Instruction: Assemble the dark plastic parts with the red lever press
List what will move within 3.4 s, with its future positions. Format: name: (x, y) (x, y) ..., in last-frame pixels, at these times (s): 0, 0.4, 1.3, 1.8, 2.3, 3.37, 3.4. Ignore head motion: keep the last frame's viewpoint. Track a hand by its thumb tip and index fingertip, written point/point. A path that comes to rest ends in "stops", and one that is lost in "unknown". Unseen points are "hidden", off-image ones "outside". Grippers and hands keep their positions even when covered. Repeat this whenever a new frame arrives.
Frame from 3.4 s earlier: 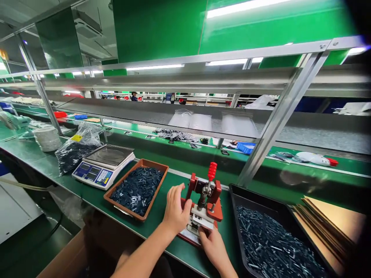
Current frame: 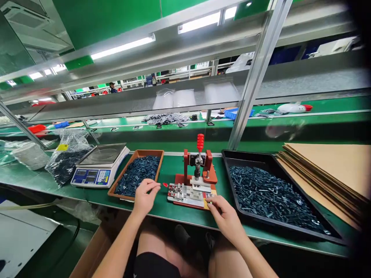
dark plastic strip: (152, 188) (192, 189) (195, 192) (196, 196) stops
small dark plastic clip: (208, 201) (217, 202) (212, 204) (204, 198) stops
left hand: (157, 186)/(160, 185) (190, 191)/(192, 193) (193, 193)/(194, 192) (197, 201)/(195, 194) (197, 200)/(196, 195) stops
right hand: (210, 203)/(206, 201) (218, 203)/(215, 201) (212, 204)/(213, 201) (202, 196)/(201, 192) stops

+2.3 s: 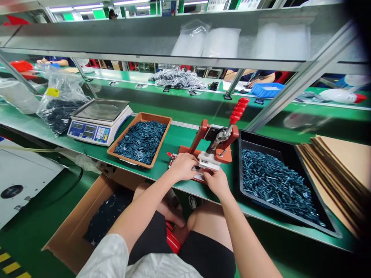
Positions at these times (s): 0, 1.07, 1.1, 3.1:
red press lever handle: (239, 110) (239, 110) (239, 110) (239, 143)
left hand: (197, 172)/(198, 167) (197, 171)/(197, 168) (197, 172)/(197, 168) (244, 148)/(256, 143)

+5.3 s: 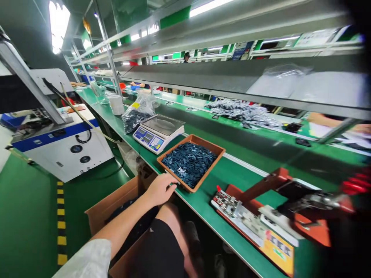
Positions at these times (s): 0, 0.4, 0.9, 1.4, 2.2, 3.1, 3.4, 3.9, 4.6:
dark plastic strip: hidden (187, 171) (189, 162) (184, 164) (247, 214) (252, 218) (253, 223) (251, 220) (260, 222)
small dark plastic clip: hidden outside outside outside (278, 247) (279, 239) (269, 233) (263, 229) (269, 229)
left hand: (174, 185)/(177, 183) (190, 172)/(189, 171) (189, 164)/(189, 162) (187, 163)/(189, 163) (247, 213)/(250, 216) (250, 217)/(250, 215) (250, 227)/(250, 217) (250, 224)/(252, 220) (236, 194)/(237, 186)

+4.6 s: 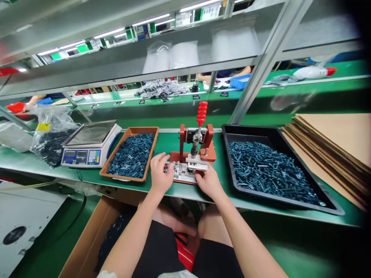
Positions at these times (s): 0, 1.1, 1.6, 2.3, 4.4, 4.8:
red press lever handle: (202, 113) (206, 132) (199, 139) (203, 114) stops
small red-tipped toggle clamp: (166, 163) (169, 166) (171, 165) (174, 163) (161, 163) (161, 163)
dark plastic strip: hidden hidden hidden hidden (126, 163) (118, 160)
left hand: (171, 163)/(170, 156) (219, 132)/(214, 121) (209, 133)/(207, 125) (178, 162)/(177, 159) (128, 165)/(127, 162) (123, 159)/(120, 156)

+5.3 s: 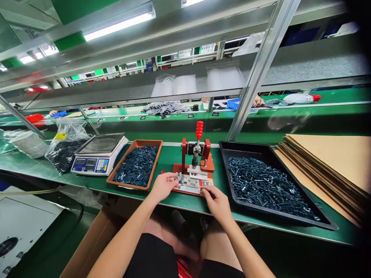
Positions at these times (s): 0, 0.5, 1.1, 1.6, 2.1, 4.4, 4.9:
small red-tipped toggle clamp: (163, 173) (163, 173) (163, 173) (163, 173) (164, 174) hidden (172, 176)
dark plastic strip: (176, 178) (191, 180) (191, 182) (191, 182) (192, 183) hidden hidden
left hand: (178, 180)/(178, 176) (190, 179)/(190, 181) (192, 185)/(191, 181) (192, 187)/(190, 182) (184, 179)/(185, 174) unknown
right hand: (204, 189)/(201, 188) (207, 187)/(205, 184) (201, 183)/(199, 182) (196, 181)/(193, 177) (197, 181)/(193, 177) unknown

